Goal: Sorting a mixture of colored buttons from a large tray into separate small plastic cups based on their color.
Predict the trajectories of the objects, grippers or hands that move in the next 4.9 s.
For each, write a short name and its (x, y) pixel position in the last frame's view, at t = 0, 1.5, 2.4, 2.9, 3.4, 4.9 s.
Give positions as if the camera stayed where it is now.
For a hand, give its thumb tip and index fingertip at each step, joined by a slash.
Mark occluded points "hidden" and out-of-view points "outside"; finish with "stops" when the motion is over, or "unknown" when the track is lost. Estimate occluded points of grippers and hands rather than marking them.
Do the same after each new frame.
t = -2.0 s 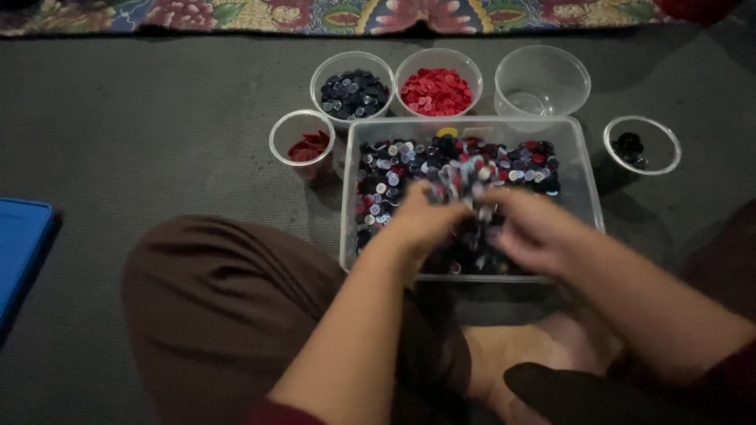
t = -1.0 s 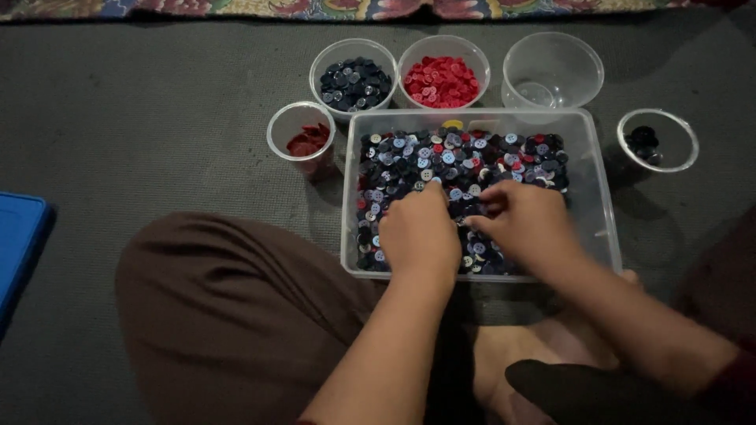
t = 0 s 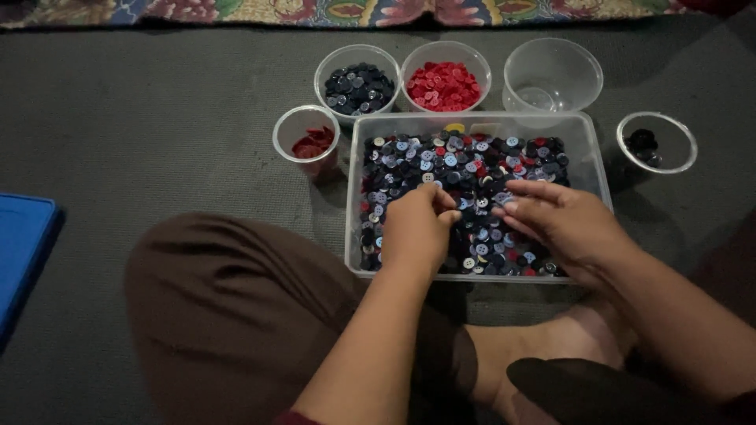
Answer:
left hand: (453, 219)/(450, 214) (427, 190)/(419, 183) (421, 224)/(423, 216) (431, 260)/(406, 210) (467, 173)/(437, 142) (438, 213)/(436, 201)
right hand: (512, 208)/(512, 184) (457, 125)/(447, 87) (496, 231)/(492, 212) (511, 261)/(531, 261) (510, 166)/(509, 167) (509, 219)/(505, 198)

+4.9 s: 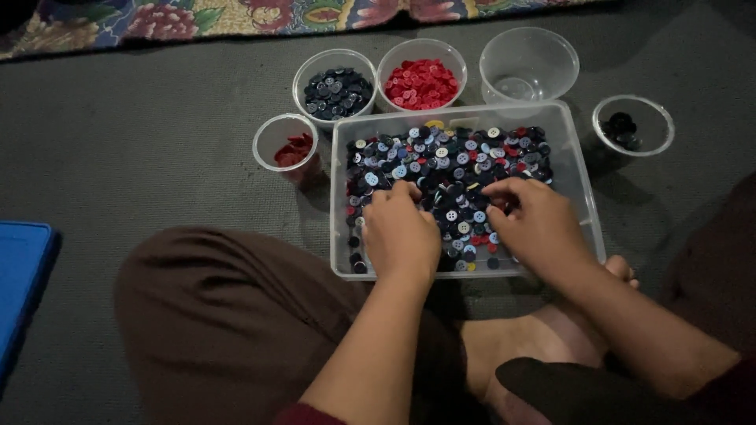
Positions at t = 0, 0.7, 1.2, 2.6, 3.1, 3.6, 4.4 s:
left hand: (420, 214)/(417, 202) (431, 190)/(431, 182) (406, 205)/(401, 196) (439, 224)/(433, 215) (438, 221)/(431, 212) (459, 212)/(452, 197) (457, 228)/(448, 218)
right hand: (490, 215)/(485, 195) (491, 216)/(489, 196) (495, 222)/(489, 202) (483, 192)/(484, 172) (479, 201)/(475, 185) (464, 207)/(464, 187) (464, 219)/(459, 196)

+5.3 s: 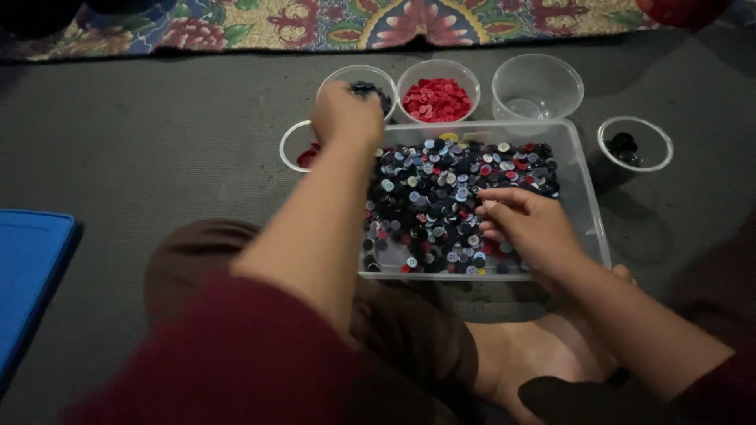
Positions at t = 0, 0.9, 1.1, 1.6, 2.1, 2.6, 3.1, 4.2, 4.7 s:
left hand: (374, 99)/(352, 94) (454, 207)/(447, 201) (449, 206)/(445, 204) (445, 207)/(439, 205) (447, 211)/(439, 206) (433, 202)/(429, 201) (446, 209)/(432, 195) (463, 213)/(465, 192) (436, 184)/(443, 183)
right hand: (490, 207)/(481, 193) (497, 220)/(489, 203) (497, 205)/(491, 189) (482, 196)/(477, 185) (495, 212)/(489, 202) (468, 209)/(466, 201) (497, 212)/(492, 201) (479, 207)/(480, 183) (491, 207)/(488, 188)

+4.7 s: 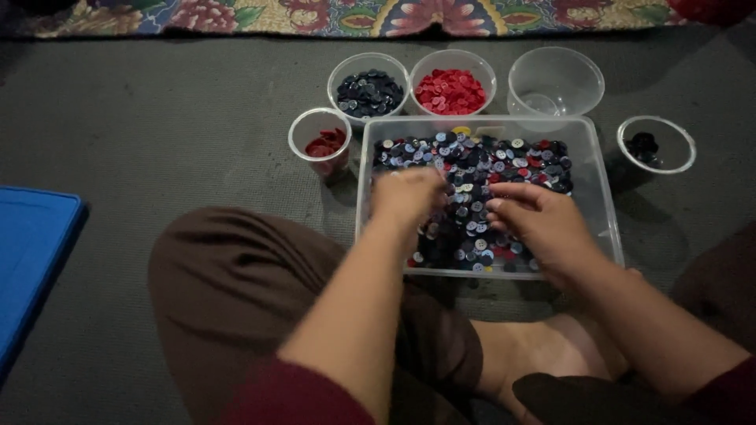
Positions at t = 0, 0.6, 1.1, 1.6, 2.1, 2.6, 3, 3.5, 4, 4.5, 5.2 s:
left hand: (440, 182)/(447, 181) (460, 216)/(456, 185) (467, 220)/(444, 186) (426, 219)/(429, 203) (450, 245)/(411, 212) (463, 195)/(443, 163) (450, 239)/(436, 201) (448, 244)/(446, 219) (456, 251)/(446, 229) (462, 245)/(463, 235) (461, 247)/(463, 237)
right hand: (495, 206)/(493, 186) (478, 213)/(477, 193) (477, 224)/(478, 194) (505, 228)/(502, 215) (505, 254)/(511, 235) (502, 200)/(519, 184) (523, 225)/(520, 201) (516, 226)/(509, 214) (520, 224)/(504, 214) (529, 219)/(518, 214) (520, 223)/(515, 215)

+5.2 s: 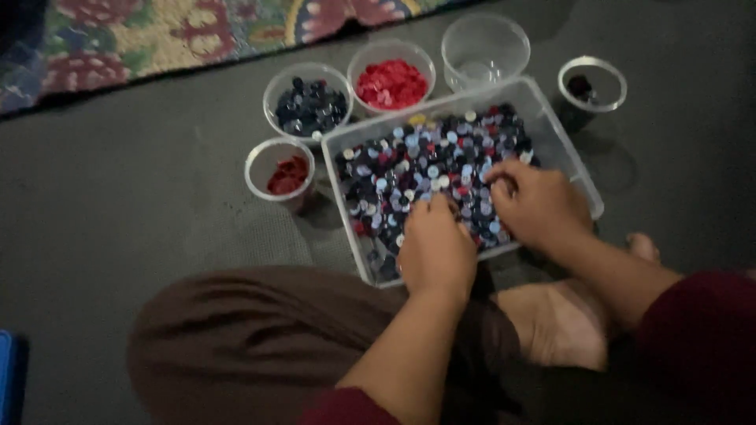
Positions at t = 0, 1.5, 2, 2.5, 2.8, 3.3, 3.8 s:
left hand: (455, 229)/(452, 219) (447, 238)/(448, 225) (449, 219)/(434, 218) (452, 206)/(444, 208) (450, 198)/(444, 202) (446, 199)/(434, 207) (378, 128)/(363, 122)
right hand: (502, 190)/(493, 183) (488, 212)/(488, 193) (491, 194)/(492, 182) (496, 195)/(483, 179) stops

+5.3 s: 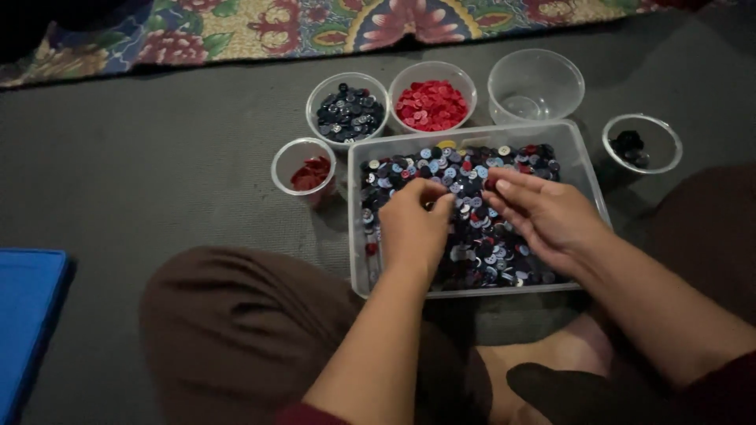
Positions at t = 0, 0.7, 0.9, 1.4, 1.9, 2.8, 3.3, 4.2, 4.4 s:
red button: (490, 183) (482, 229) (480, 231) hidden hidden hidden hidden hidden hidden
handful of mixed buttons: hidden hidden hidden hidden hidden (469, 262) (454, 204) hidden hidden
left hand: (450, 202)/(444, 198) (475, 239)/(476, 229) (472, 241)/(471, 230) (438, 119)/(422, 114) (426, 253)/(425, 240) (469, 281)/(419, 251) (461, 217)/(440, 200) (432, 237)/(428, 229) (430, 242)/(420, 222)
right hand: (503, 185)/(496, 171) (486, 233)/(488, 206) (488, 234)/(487, 208) (487, 232)/(491, 211) (433, 190)/(442, 170) (487, 277)/(514, 249) (468, 221)/(483, 197) (509, 238)/(500, 218) (526, 242)/(518, 219)

